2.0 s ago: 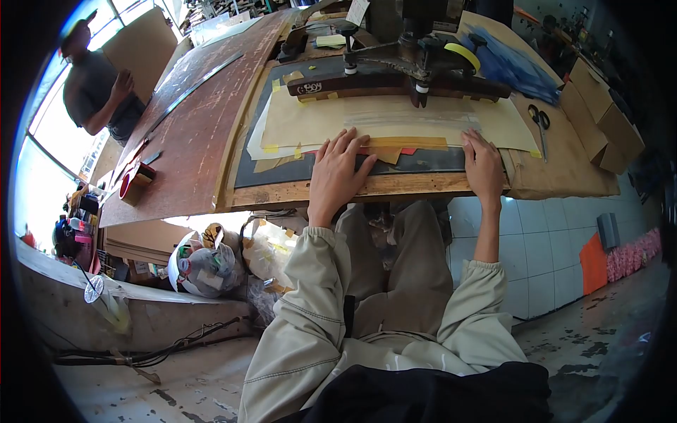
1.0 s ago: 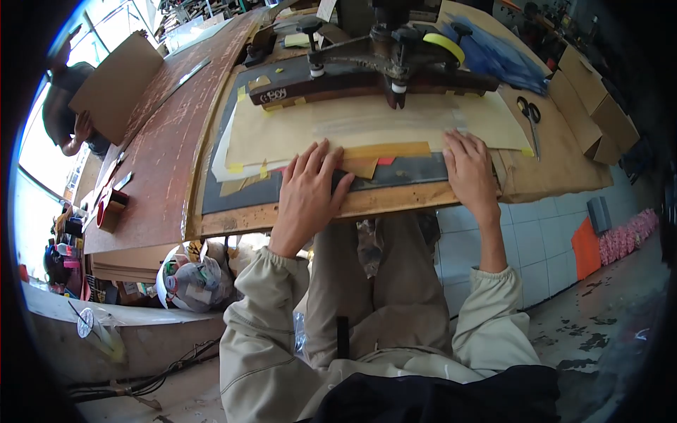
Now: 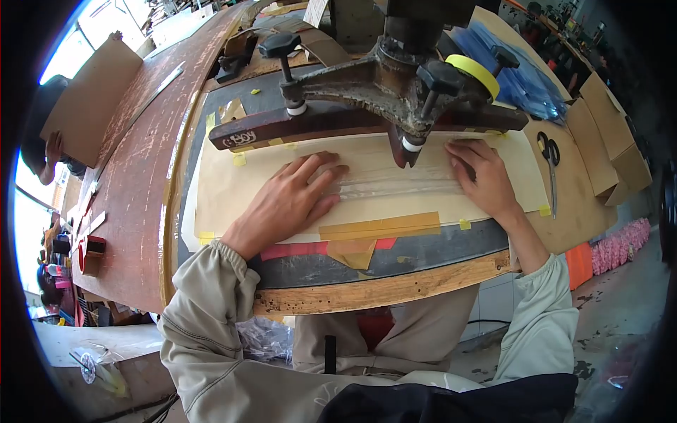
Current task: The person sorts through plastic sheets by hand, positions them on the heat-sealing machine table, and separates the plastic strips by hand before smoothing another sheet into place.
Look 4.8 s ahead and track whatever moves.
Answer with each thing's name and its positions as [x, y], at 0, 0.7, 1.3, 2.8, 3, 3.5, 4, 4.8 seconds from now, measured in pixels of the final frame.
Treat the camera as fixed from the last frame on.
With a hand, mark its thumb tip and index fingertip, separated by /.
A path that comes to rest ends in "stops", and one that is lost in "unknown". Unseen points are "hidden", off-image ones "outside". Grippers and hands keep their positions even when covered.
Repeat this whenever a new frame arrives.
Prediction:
clear plastic sheet with sealed seams: [402, 190] [397, 188] [404, 183] [396, 216] [394, 218] [388, 219] [320, 129] [375, 115]
left hand: [333, 198]/[343, 169] [320, 190]/[336, 166] [312, 183]/[321, 166] [351, 300]/[320, 256] [353, 303]/[321, 260] [359, 270]/[372, 212] [218, 169]/[163, 132] [329, 212]/[335, 201]
right hand: [457, 162]/[451, 147] [459, 164]/[462, 145] [473, 159]/[465, 148] [453, 202]/[461, 172] [452, 201]/[468, 179] [455, 195]/[469, 183] [466, 153]/[473, 153] [417, 195]/[422, 166]

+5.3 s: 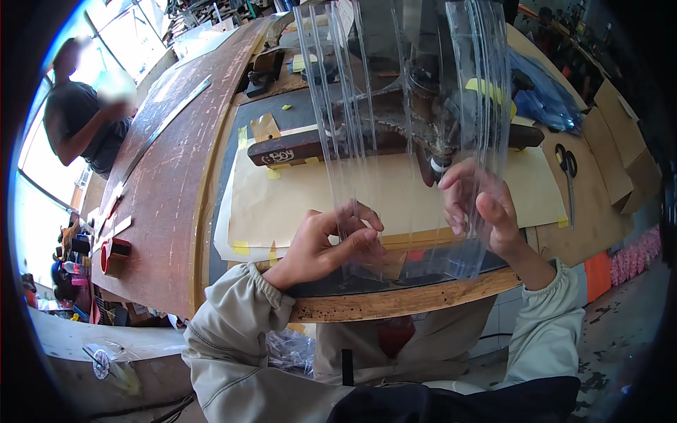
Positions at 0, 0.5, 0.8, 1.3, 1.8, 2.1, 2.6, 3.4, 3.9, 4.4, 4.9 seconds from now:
clear plastic sheet with sealed seams: [407, 137] [409, 143] [393, 172] [397, 198] [387, 195] [416, 227] [393, 255] [383, 317] [370, 326] [439, 306] [400, 334]
left hand: [372, 233]/[376, 229] [376, 240]/[378, 236] [368, 243]/[374, 253] [363, 231]/[362, 269] [357, 241]/[357, 272] [342, 208]/[336, 157] [395, 218]/[400, 163] [402, 253]/[405, 241] [403, 260]/[400, 252] [412, 257]/[411, 246] [414, 288]/[407, 272]
right hand: [488, 197]/[444, 184] [486, 207]/[457, 205] [515, 174]/[445, 224] [480, 210]/[467, 229] [481, 211]/[472, 225] [460, 252]/[473, 263] [424, 296]/[443, 286] [409, 265]/[418, 268] [423, 263]/[429, 271] [533, 228]/[535, 204] [415, 277]/[423, 274]

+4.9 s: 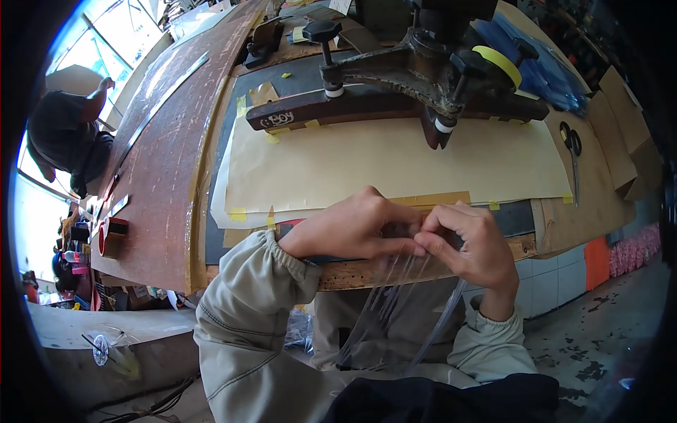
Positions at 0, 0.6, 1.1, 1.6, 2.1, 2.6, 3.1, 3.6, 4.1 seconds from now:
clear plastic sheet with sealed seams: [404, 301] [369, 298] [365, 296] [362, 295] [342, 287] [309, 222] [311, 172] [297, 165] [429, 260]
clear plastic strip: hidden hidden hidden hidden [389, 299] [388, 309] [451, 293] [459, 288] [553, 234]
left hand: [420, 251]/[411, 234] [424, 222]/[419, 225] [410, 213]/[409, 216] [417, 221]/[422, 219] [409, 178]/[412, 186] [265, 91]/[278, 84] [184, 89]/[198, 77] [147, 108]/[156, 95] [395, 182]/[385, 154]
right hand: [420, 239]/[429, 237] [445, 222]/[425, 246] [423, 249]/[426, 246] [422, 240]/[423, 232] [436, 223]/[441, 225] [503, 229]/[497, 237] [569, 254]/[561, 257] [587, 255]/[580, 258] [441, 243]/[438, 227]

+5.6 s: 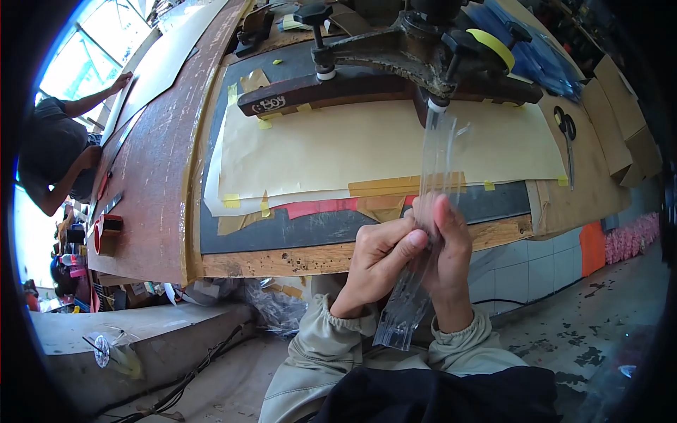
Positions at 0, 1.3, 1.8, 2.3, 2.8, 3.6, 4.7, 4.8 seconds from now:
clear plastic sheet with sealed seams: [425, 233] [430, 293] [436, 299] [434, 298] [425, 282] [442, 215] [460, 225] [459, 228]
left hand: [421, 231]/[412, 254] [425, 299]/[424, 289] [420, 303]/[412, 294] [434, 289]/[420, 288] [428, 303]/[426, 242] [367, 261]/[382, 248] [416, 308]/[421, 320] [416, 314]/[419, 325]
right hand: [448, 196]/[435, 234] [422, 306]/[433, 263] [423, 298]/[429, 288] [435, 283]/[436, 279] [478, 244]/[466, 255] [484, 274]/[508, 285] [422, 312]/[436, 322] [418, 320]/[433, 325]

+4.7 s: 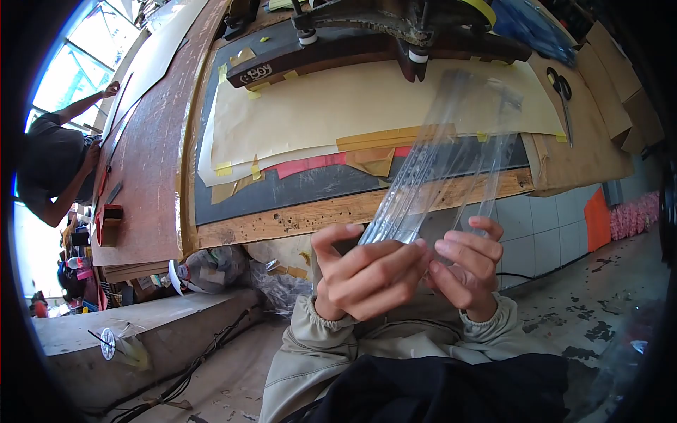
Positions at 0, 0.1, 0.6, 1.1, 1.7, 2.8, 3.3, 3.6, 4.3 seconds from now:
clear plastic sheet with sealed seams: [450, 164] [450, 167] [453, 168] [449, 167] [453, 167] [454, 153] [438, 218] [446, 220] [440, 230]
left hand: [411, 258]/[417, 269] [412, 264]/[416, 276] [401, 233]/[404, 225] [402, 233]/[408, 227] [409, 246]/[411, 261] [432, 256]/[424, 251] [414, 160]/[387, 110] [446, 190]/[422, 158] [433, 203]/[427, 200]
right hand: [419, 263]/[434, 271] [415, 272]/[431, 274] [457, 266]/[465, 263] [424, 260]/[430, 262] [416, 268]/[427, 269] [434, 258]/[443, 247] [392, 337]/[391, 333] [463, 227]/[481, 195] [448, 196]/[436, 209]

